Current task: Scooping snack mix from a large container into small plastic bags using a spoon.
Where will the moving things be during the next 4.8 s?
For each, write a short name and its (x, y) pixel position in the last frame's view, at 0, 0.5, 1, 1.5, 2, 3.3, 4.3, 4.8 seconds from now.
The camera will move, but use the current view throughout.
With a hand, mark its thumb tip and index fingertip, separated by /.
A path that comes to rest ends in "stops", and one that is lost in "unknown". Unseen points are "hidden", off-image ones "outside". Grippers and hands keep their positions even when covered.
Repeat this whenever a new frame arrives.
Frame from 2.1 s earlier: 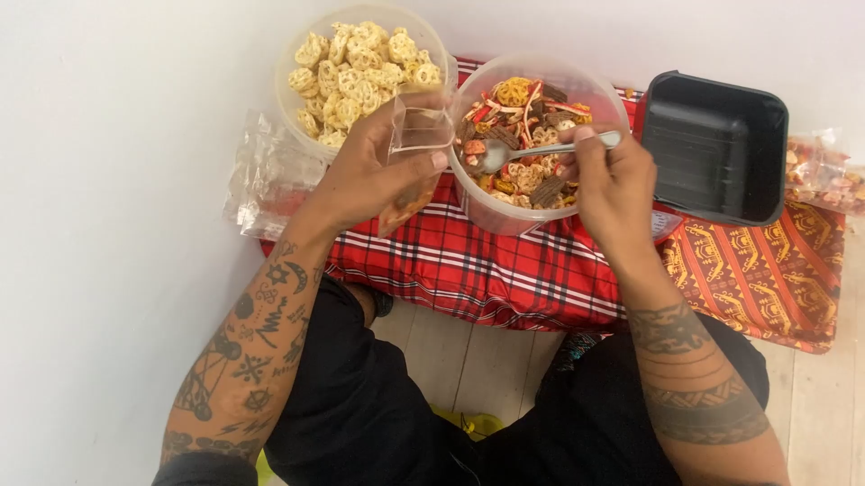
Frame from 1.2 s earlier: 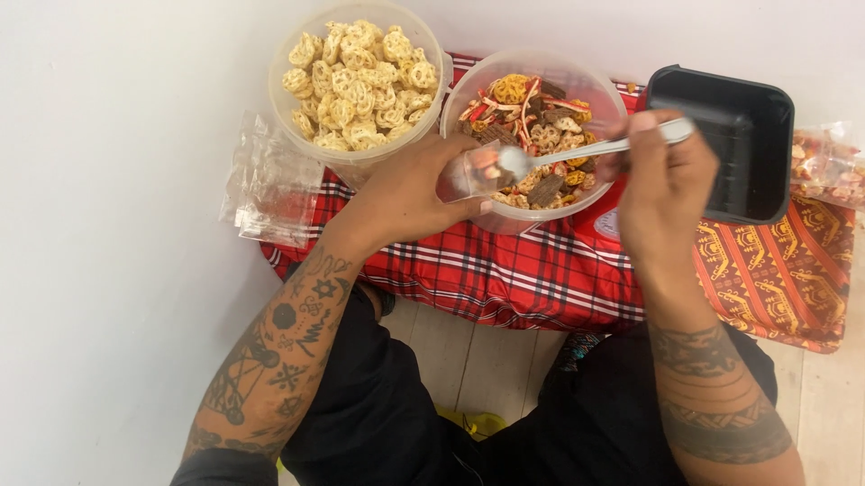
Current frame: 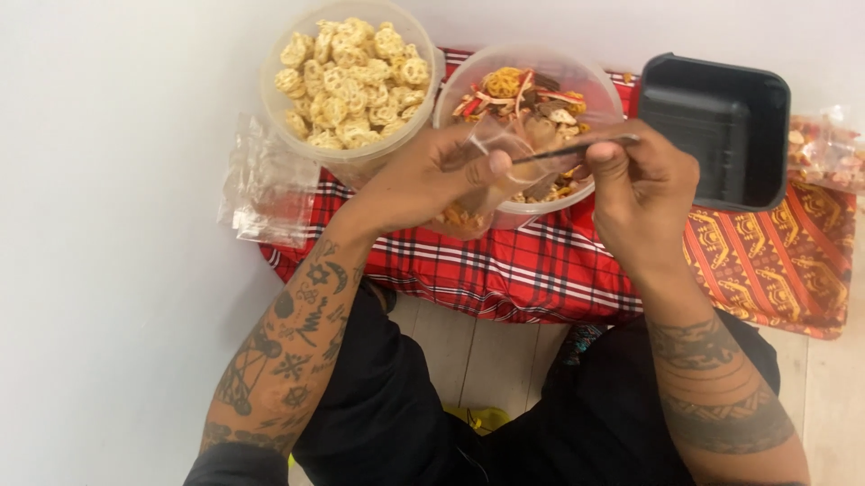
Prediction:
metal spoon: (557, 151) (579, 124) (587, 135) (587, 134) (556, 143) (571, 123) (603, 105) (540, 146)
small clear plastic bag of snack mix: (487, 175) (520, 150) (519, 150) (514, 144) (498, 156) (513, 121) (477, 87) (482, 89)
left hand: (501, 165)/(525, 162) (481, 218)/(488, 117) (498, 194)/(501, 113) (494, 151)/(490, 142) (492, 147)/(484, 138) (470, 199)/(469, 92) (447, 155)/(427, 67) (450, 163)/(428, 77)
right hand: (584, 145)/(578, 147) (647, 106)/(627, 119) (646, 117)/(631, 117) (646, 120)/(630, 118) (598, 130)/(584, 124) (628, 126)/(619, 120) (664, 101)/(650, 86) (565, 130)/(557, 123)

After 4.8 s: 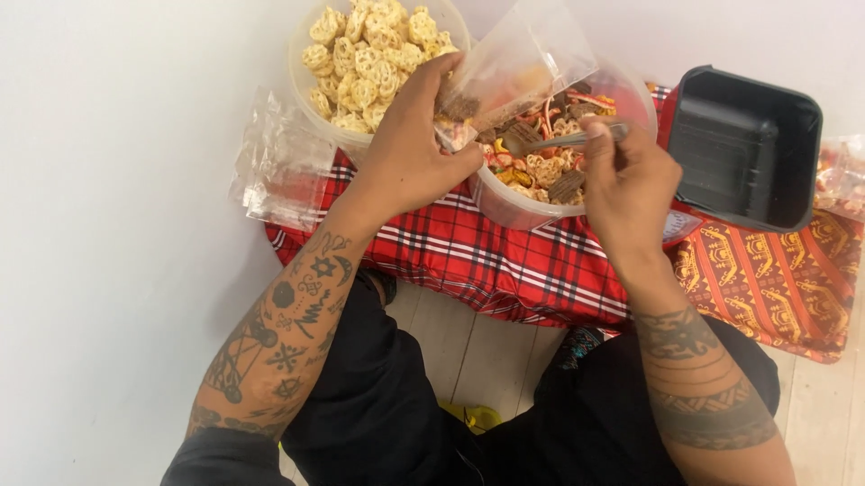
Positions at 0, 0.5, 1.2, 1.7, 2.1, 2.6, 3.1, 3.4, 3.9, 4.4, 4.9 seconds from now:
metal spoon: (565, 140) (650, 115) (636, 109) (675, 98) (580, 122) (569, 133) (585, 125) (600, 125) (549, 144) (557, 137) (607, 119)
small clear plastic bag of snack mix: (511, 76) (518, 95) (537, 124) (508, 110) (492, 95) (481, 117) (471, 104) (479, 115) (481, 116) stops
left hand: (470, 151)/(457, 59) (474, 165)/(469, 77) (482, 183)/(491, 99) (467, 166)/(473, 90) (475, 147)/(469, 76) (484, 154)/(465, 107) (467, 150)/(461, 109) (478, 158)/(465, 121) (486, 154)/(464, 120) (482, 161)/(464, 124) (492, 160)/(464, 128)
right hand: (593, 126)/(584, 118) (711, 95)/(688, 92) (712, 95)/(694, 85) (778, 120)/(743, 99) (621, 120)/(614, 111) (604, 126)/(586, 119) (649, 114)/(634, 102) (660, 112)/(642, 100) (578, 147)/(564, 135) (593, 134)/(578, 122) (666, 112)/(650, 98)

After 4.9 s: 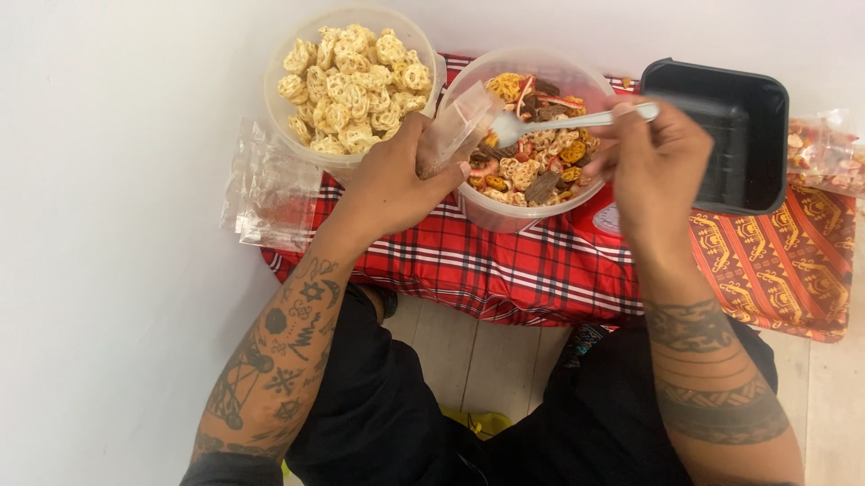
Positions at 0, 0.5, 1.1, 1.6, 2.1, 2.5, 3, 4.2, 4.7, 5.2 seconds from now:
metal spoon: (573, 121) (623, 109) (610, 117) (595, 126) (526, 157) (532, 164) (514, 161) (517, 143) (520, 141) (549, 140)
small clear plastic bag of snack mix: (451, 135) (464, 179) (462, 184) (459, 203) (470, 182) (484, 182) (471, 181) (460, 177) (479, 149) (473, 153)
left hand: (465, 170)/(438, 141) (477, 201)/(457, 206) (480, 188)/(460, 197) (480, 174)/(476, 240) (490, 213)/(508, 200) (496, 220)/(506, 194) (482, 220)/(484, 193) (480, 178)/(479, 175) (478, 192)/(454, 95) (452, 207)/(445, 111)
right hand: (628, 110)/(612, 98) (699, 83)/(674, 81) (687, 89)/(660, 92) (662, 88)/(640, 93) (570, 174)/(576, 117) (608, 264)/(607, 259) (594, 246)/(604, 243) (518, 155)/(520, 161) (516, 150)/(519, 142) (603, 132)/(586, 128)

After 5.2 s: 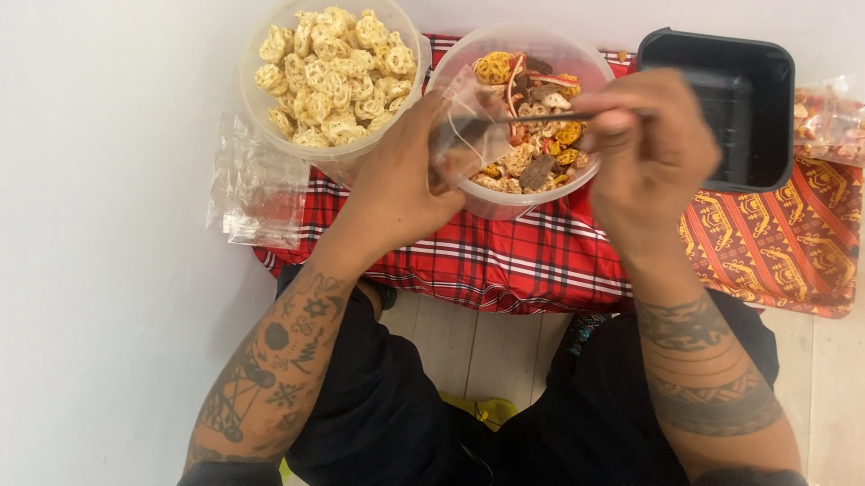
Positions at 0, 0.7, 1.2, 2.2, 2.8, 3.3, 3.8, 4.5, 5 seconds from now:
metal spoon: (547, 117) (480, 136) (501, 136) (539, 120) (608, 86) (583, 102) (538, 142) (551, 132) (498, 150)
small clear plastic bag of snack mix: (468, 135) (433, 123) (432, 124) (435, 147) (438, 145) (457, 154) (462, 171) (460, 163) (437, 124)
left hand: (448, 193)/(437, 92) (433, 169)/(411, 80) (433, 169)/(407, 83) (446, 177)/(418, 107) (443, 184)/(421, 111) (465, 202)/(448, 116) (477, 203)/(500, 152) (473, 189)/(483, 111) (462, 150)/(445, 72)
right hand: (606, 107)/(587, 103) (491, 135)/(497, 130) (504, 126)/(497, 134) (556, 94)/(555, 109) (647, 52)/(630, 65) (623, 67)/(605, 80) (593, 124)/(575, 120) (613, 113)/(593, 115) (509, 150)/(498, 142)

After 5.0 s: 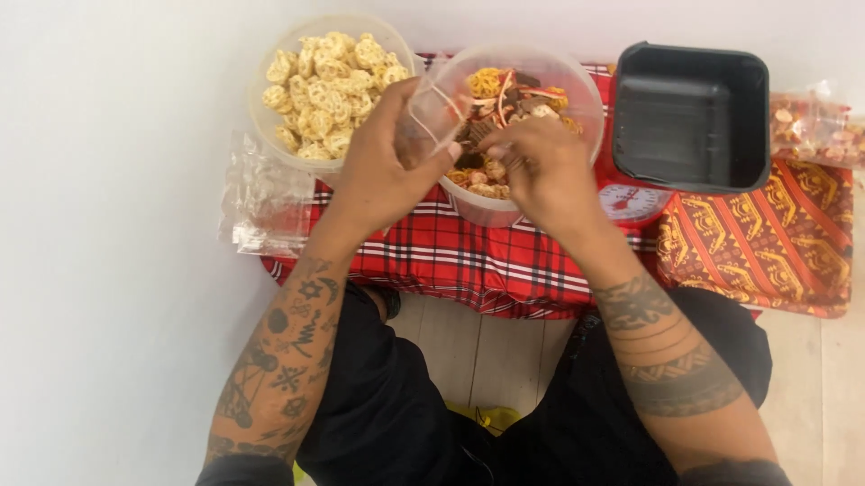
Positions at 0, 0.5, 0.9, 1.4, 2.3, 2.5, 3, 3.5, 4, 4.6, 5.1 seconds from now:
small clear plastic bag of snack mix: (427, 130) (448, 142) (534, 132) (781, 9) (785, 76) (802, 74) (803, 67) (803, 67) (803, 66) (862, 47) (830, 30)
left hand: (452, 153)/(434, 81) (482, 144)/(465, 80) (516, 115)/(554, 59) outside outside (818, 34)/outside (747, 44)/(729, 58) (763, 81)/outside (856, 11)/(779, 41) (850, 45)/outside (861, 87)/outside
right hand: (497, 153)/(486, 145) (515, 172)/(494, 114) (584, 111)/(549, 95) (800, 78)/(748, 57) outside outside outside outside outside/(841, 52) outside outside/(856, 33)

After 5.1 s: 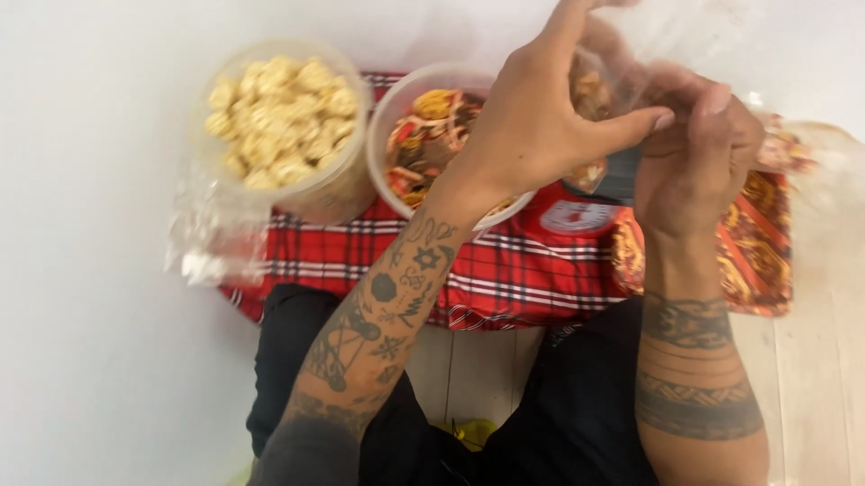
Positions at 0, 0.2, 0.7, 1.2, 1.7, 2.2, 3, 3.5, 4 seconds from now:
metal spoon: hidden hidden hidden (421, 186) (418, 204) (438, 176) (475, 148) (427, 173) (480, 141)
small clear plastic bag of snack mix: (635, 74) (569, 69) (387, 115) (350, 135) (324, 128) (341, 125) (361, 148) (368, 148) (366, 161)
left hand: (664, 123)/outside (579, 127)/(550, 28) (417, 159)/(347, 43) (365, 160)/(309, 55) (350, 132)/(329, 68) (375, 143)/(345, 82) (388, 173)/(350, 117) (394, 173)/(354, 121) (388, 186)/(354, 136)
right hand: (717, 100)/(661, 75) (579, 116)/(569, 102) (439, 187)/(424, 154) (433, 231)/(428, 180) (439, 218)/(418, 195) (441, 176)/(437, 169) (506, 133)/(496, 127) (433, 175)/(426, 170) (513, 134)/(493, 122)

